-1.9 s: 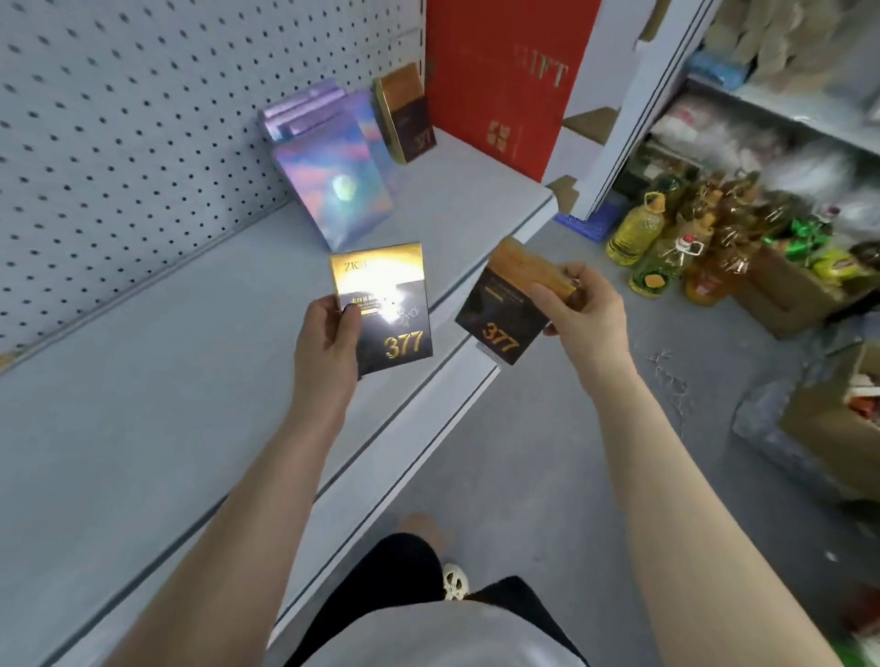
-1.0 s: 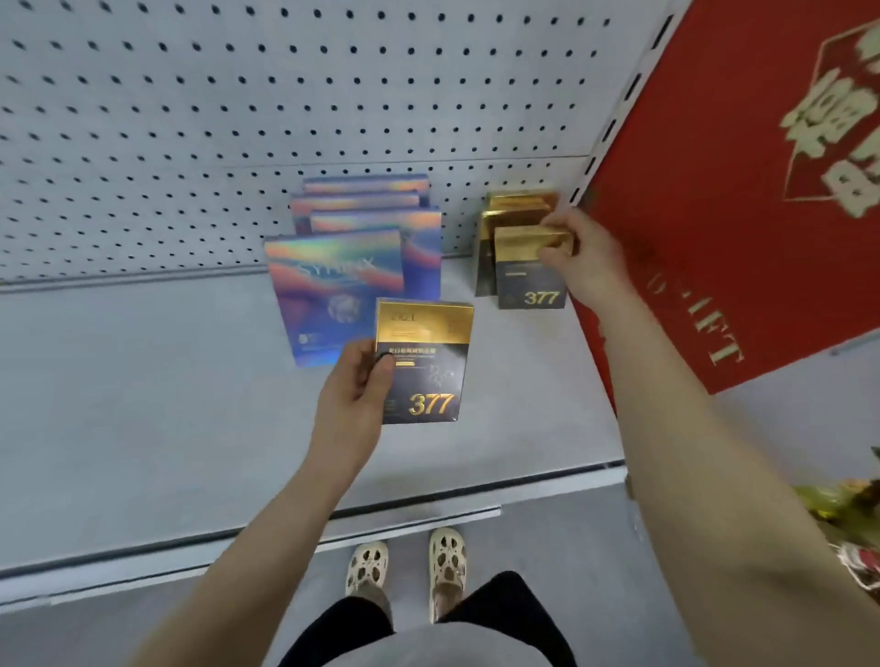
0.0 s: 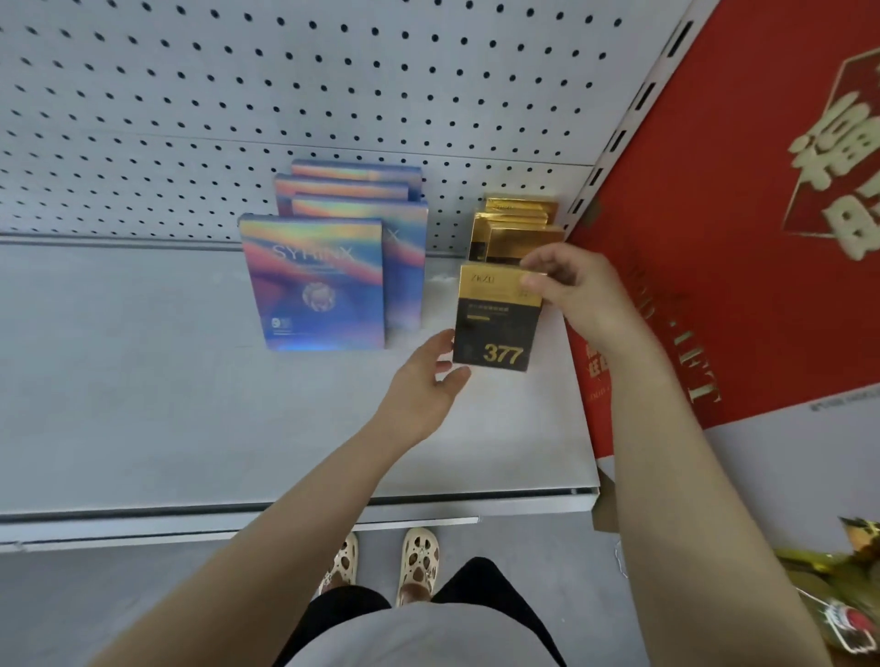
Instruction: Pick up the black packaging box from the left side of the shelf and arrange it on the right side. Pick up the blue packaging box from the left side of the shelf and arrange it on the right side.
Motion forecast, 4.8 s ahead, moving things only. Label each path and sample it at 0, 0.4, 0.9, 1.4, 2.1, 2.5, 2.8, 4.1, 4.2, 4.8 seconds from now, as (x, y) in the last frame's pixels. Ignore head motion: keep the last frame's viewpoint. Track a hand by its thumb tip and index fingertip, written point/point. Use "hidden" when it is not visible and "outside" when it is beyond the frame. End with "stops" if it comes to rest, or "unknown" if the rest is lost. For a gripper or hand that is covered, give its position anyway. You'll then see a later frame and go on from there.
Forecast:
black and gold 377 box: (496, 318) (497, 285) stops
left hand: (462, 361)/(458, 328) (477, 344)/(457, 301) (469, 340)/(458, 303) (265, 449)/(269, 419) outside outside outside outside outside outside
right hand: (525, 275)/(519, 266) (522, 270)/(525, 243) (528, 271)/(529, 238) (360, 396)/(354, 377) outside outside outside outside outside outside

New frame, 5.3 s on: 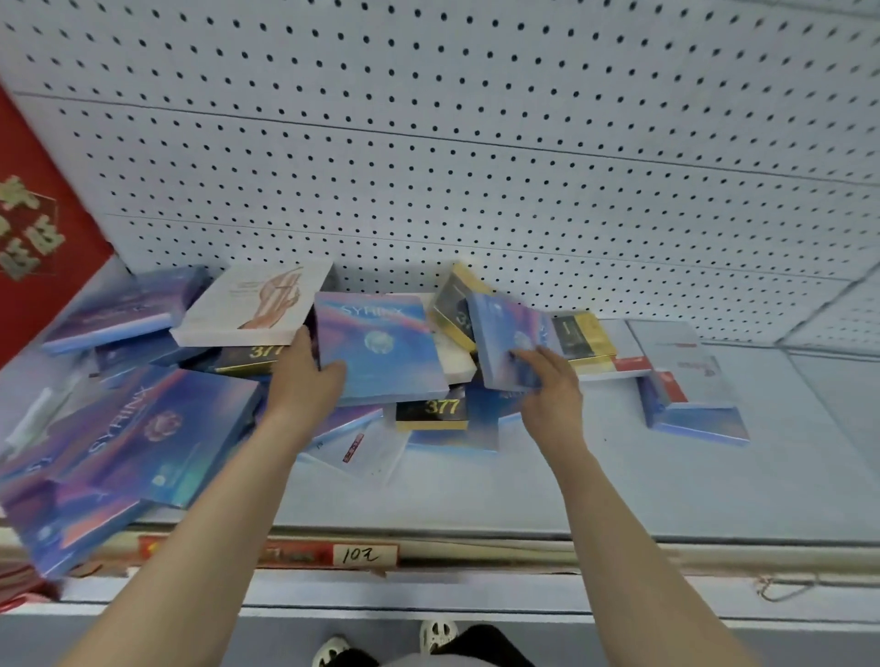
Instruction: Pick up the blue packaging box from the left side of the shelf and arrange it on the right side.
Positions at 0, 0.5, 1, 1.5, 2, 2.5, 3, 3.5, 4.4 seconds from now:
blue iridescent SYRINX box: (381, 347) (388, 347) (397, 399) (485, 562) outside outside outside outside outside
blue iridescent SYRINX box: (512, 341) (528, 331) (559, 367) (675, 641) outside outside outside outside outside
left hand: (338, 363)/(322, 326) (345, 353)/(336, 333) (353, 395)/(354, 386) (443, 528)/(442, 535) outside outside outside outside outside
right hand: (534, 391)/(523, 356) (553, 337)/(593, 345) (609, 383)/(605, 372) (766, 666)/(750, 663) outside outside outside outside outside

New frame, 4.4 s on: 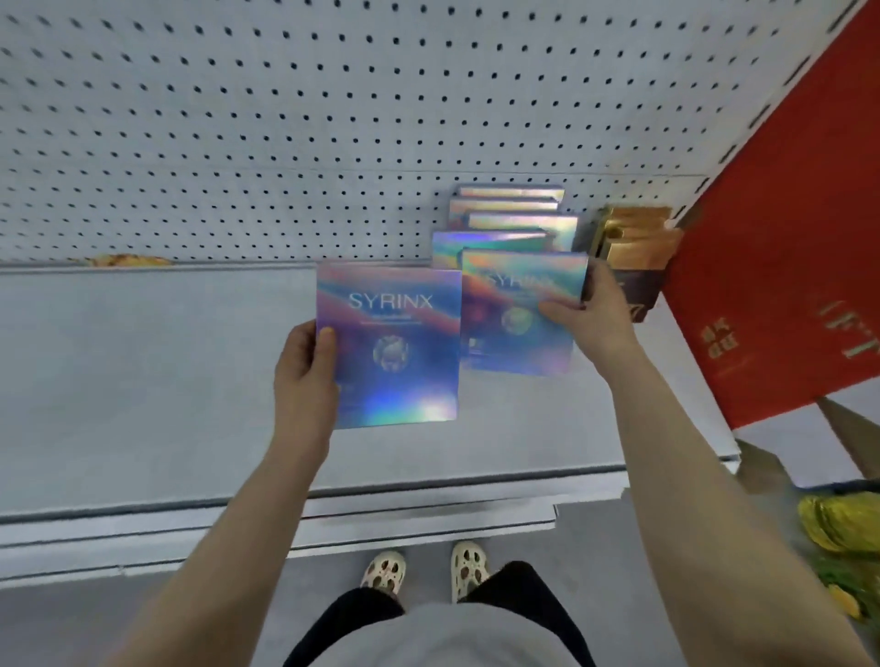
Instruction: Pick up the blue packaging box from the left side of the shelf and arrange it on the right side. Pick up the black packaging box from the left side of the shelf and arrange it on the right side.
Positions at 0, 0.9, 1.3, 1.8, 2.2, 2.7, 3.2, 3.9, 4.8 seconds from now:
blue iridescent SYRINX box: (390, 345) (512, 333) (511, 313) (504, 315) (501, 302) stops
blue iridescent SYRINX box: (520, 312) (514, 253) stops
left hand: (325, 332)/(336, 332) (457, 352)/(447, 321) (472, 354)/(449, 315) (461, 351)/(448, 322) (377, 411)/(385, 388) outside outside outside outside
right hand: (543, 309)/(568, 270) (536, 308)/(534, 282) (537, 296)/(541, 252) (530, 295)/(533, 251) (484, 332)/(478, 312) (111, 601)/(105, 587) outside outside outside

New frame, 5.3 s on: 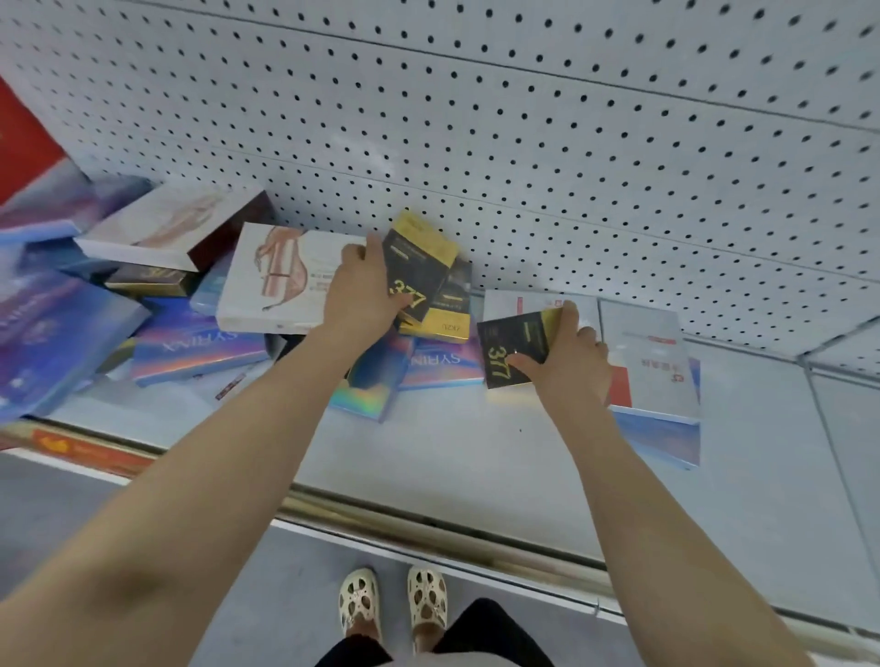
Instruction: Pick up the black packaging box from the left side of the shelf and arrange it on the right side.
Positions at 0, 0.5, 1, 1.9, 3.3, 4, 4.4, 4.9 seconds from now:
black and gold 377 box: (521, 347) (521, 354) (567, 606) outside outside outside outside outside
black and gold 377 box: (417, 263) (406, 311) (430, 485) outside outside outside outside outside
left hand: (408, 292)/(375, 239) (379, 313)/(371, 311) (395, 463)/(403, 472) outside outside outside outside outside
right hand: (511, 356)/(569, 308) (530, 386)/(550, 369) (619, 645)/(613, 639) outside outside outside outside outside

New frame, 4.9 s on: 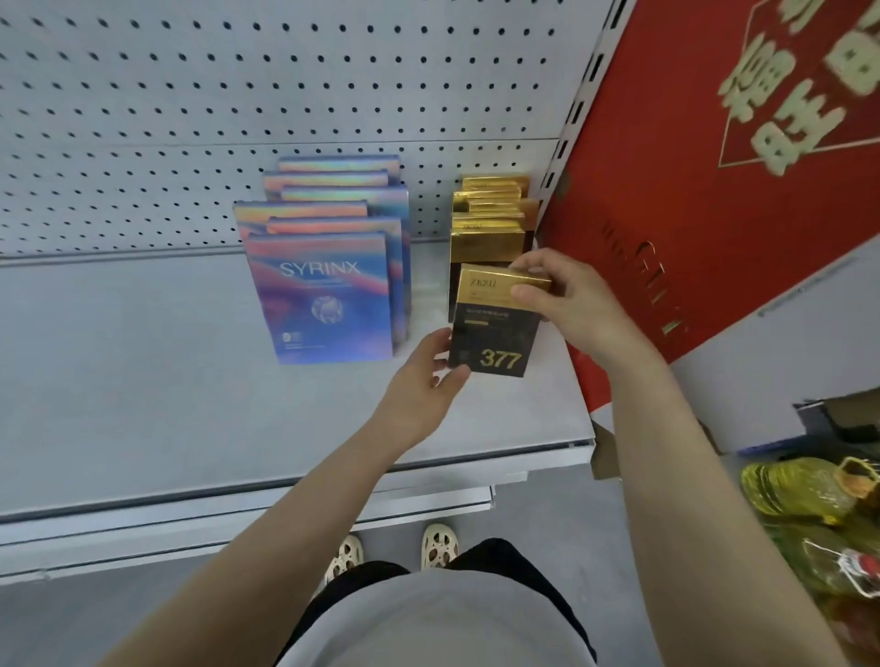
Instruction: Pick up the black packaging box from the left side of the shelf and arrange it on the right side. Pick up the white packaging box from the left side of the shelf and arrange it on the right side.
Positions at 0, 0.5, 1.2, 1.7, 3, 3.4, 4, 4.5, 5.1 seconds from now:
black and gold 377 box: (496, 320) (503, 289) stops
left hand: (465, 361)/(457, 326) (483, 343)/(467, 301) (327, 397)/(330, 369) outside outside outside outside outside outside
right hand: (513, 283)/(507, 271) (515, 284)/(519, 242) (481, 335)/(484, 310) outside outside outside outside outside outside

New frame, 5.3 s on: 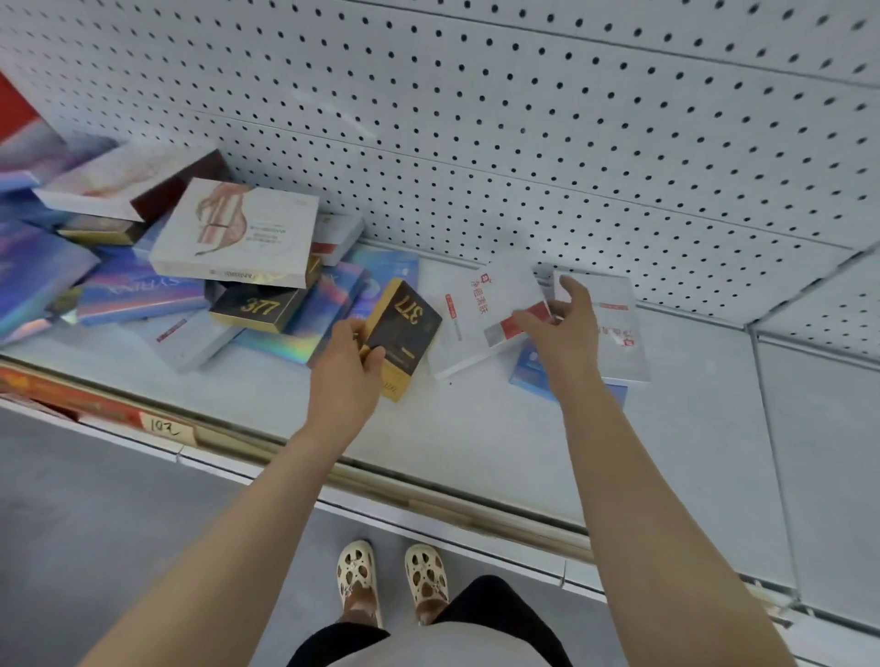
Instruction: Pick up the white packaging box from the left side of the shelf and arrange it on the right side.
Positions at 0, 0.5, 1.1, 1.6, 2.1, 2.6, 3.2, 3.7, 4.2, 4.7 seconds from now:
black and gold 377 box: (400, 337) (379, 372) (452, 611) outside outside outside outside outside outside outside
white box with red corner: (485, 318) (500, 364) outside outside outside outside outside outside outside outside
left hand: (378, 347)/(365, 330) (355, 390)/(351, 357) (446, 587)/(446, 575) outside outside outside outside outside outside outside
right hand: (519, 313)/(555, 282) (542, 355)/(550, 362) outside outside outside outside outside outside outside outside

